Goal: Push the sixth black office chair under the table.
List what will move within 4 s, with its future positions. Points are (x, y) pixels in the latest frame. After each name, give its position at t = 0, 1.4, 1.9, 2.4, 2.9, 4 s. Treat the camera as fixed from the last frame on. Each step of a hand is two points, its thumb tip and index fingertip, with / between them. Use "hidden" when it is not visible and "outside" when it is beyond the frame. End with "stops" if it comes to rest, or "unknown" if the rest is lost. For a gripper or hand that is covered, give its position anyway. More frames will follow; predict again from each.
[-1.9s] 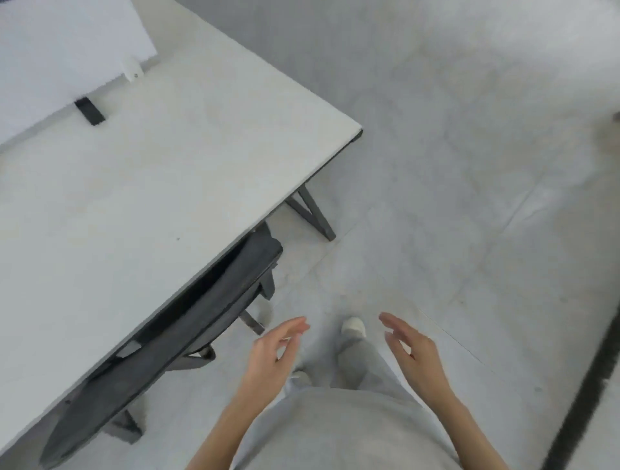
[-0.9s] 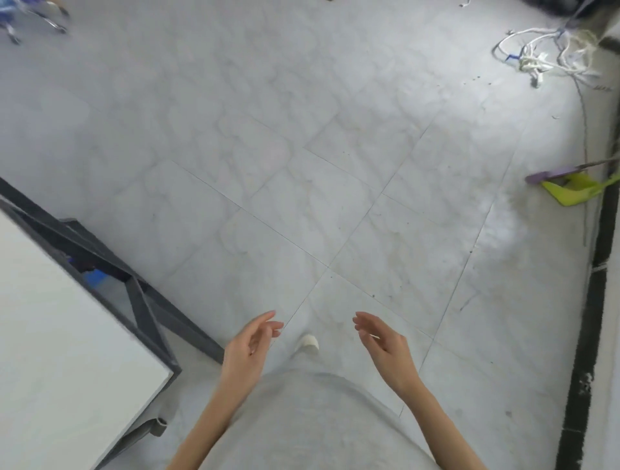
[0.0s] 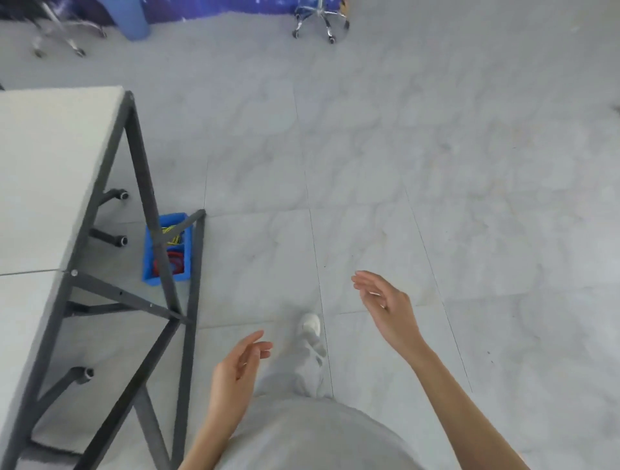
black mesh office chair with black base: (105, 218) (105, 218) (105, 218) (105, 218) (105, 218) outside
left hand: (254, 350)/(266, 335) (214, 17)/(215, 12) outside outside outside outside
right hand: (360, 292)/(352, 276) outside outside outside outside outside

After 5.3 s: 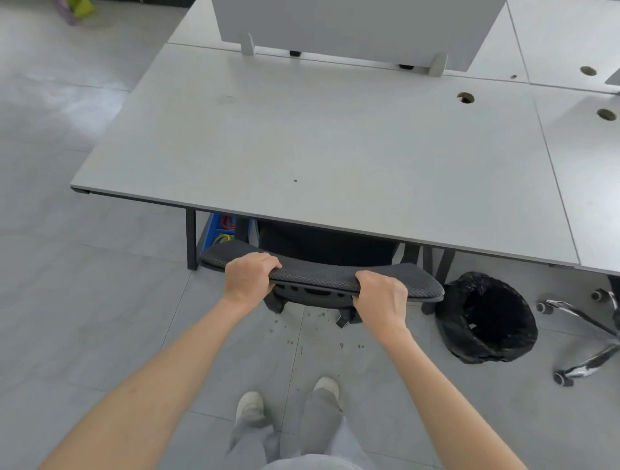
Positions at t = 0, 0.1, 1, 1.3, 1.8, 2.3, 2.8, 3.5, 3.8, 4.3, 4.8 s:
black mesh office chair with black base: (322, 266) (318, 269) (307, 288) (321, 290) (328, 282) (317, 267) (333, 270) (309, 290) (313, 269) (312, 259) (395, 266)
left hand: (267, 288)/(274, 273) (256, 293)/(265, 277) (198, 366)/(197, 352) (238, 388)/(241, 373) (247, 324)/(253, 321) (233, 266)/(248, 254) (288, 300)/(298, 284) (224, 312)/(241, 299) (236, 274)/(250, 260) (253, 241)/(261, 231) (279, 305)/(295, 301)
right hand: (362, 298)/(363, 294) (354, 318)/(354, 309) (299, 383)/(295, 357) (362, 376)/(351, 351) (360, 335)/(360, 320) (312, 312)/(315, 303) (384, 291)/(387, 280) (338, 320)/(334, 319) (331, 290)/(336, 281) (331, 259)/(336, 249) (354, 339)/(357, 317)

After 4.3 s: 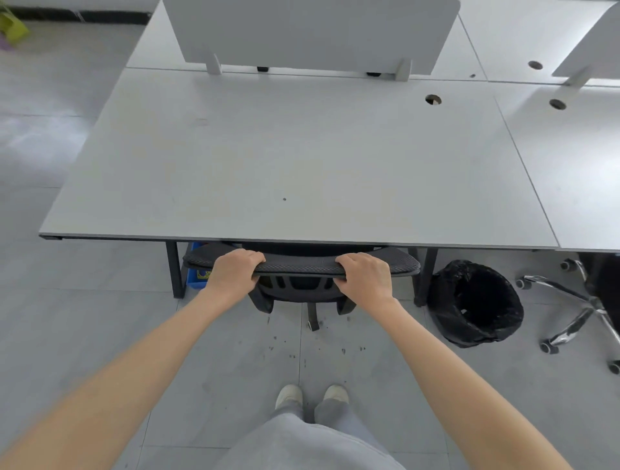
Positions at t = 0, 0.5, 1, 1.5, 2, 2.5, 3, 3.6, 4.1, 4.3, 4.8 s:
black mesh office chair with black base: (305, 271) (409, 276) stops
black mesh office chair with chrome base: (599, 296) (599, 296) (599, 296) (599, 296) (599, 296) (599, 296) (599, 296) outside outside outside outside
left hand: (255, 270)/(262, 258) (297, 335)/(312, 328) (484, 469)/outside outside outside outside outside outside outside outside outside
right hand: (337, 277)/(340, 266) (376, 357)/(375, 334) outside outside outside outside outside outside outside outside outside

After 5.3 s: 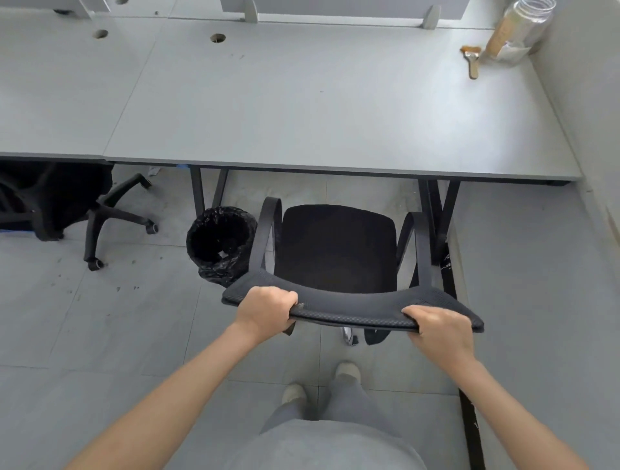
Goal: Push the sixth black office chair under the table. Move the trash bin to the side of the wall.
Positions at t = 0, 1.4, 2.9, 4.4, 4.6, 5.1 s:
black mesh office chair with chrome base: (339, 276) (328, 239) (330, 224) (332, 204) stops
left hand: (293, 314)/(279, 315) (286, 252)/(282, 241) (295, 177)/(296, 166) (155, 251)/(162, 247) (173, 247)/(176, 242) (195, 242)/(199, 239)
right hand: (412, 331)/(408, 320) (390, 243)/(389, 235) (375, 181)/(370, 174) (213, 257)/(216, 255) (235, 249)/(238, 246) (249, 245)/(251, 242)

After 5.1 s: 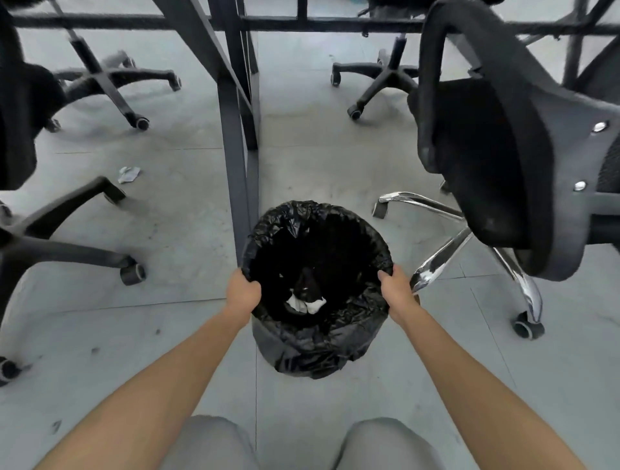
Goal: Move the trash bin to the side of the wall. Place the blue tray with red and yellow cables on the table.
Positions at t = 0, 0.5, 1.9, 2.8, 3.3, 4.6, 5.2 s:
trash bin with black liner: (317, 286) (403, 367) hidden hidden hidden hidden hidden
left hand: (253, 285)/(257, 275) (265, 341)/(269, 315) unknown
right hand: (381, 273)/(377, 266) (583, 404)/(556, 377) unknown

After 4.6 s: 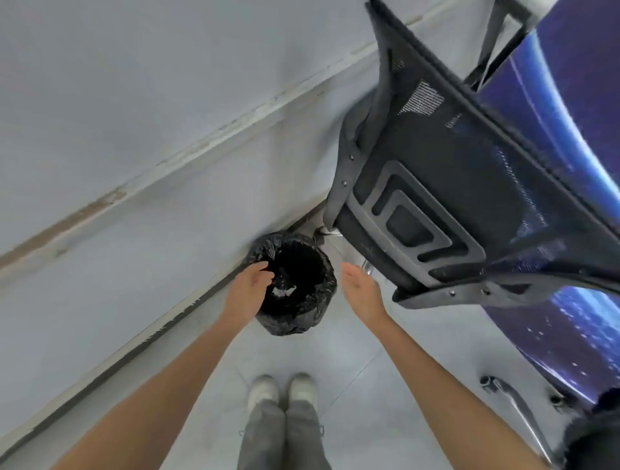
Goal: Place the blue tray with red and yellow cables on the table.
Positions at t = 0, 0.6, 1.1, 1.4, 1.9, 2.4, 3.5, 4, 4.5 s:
left hand: (269, 275)/(270, 265) outside outside unknown
right hand: (345, 279)/(336, 272) outside outside outside unknown

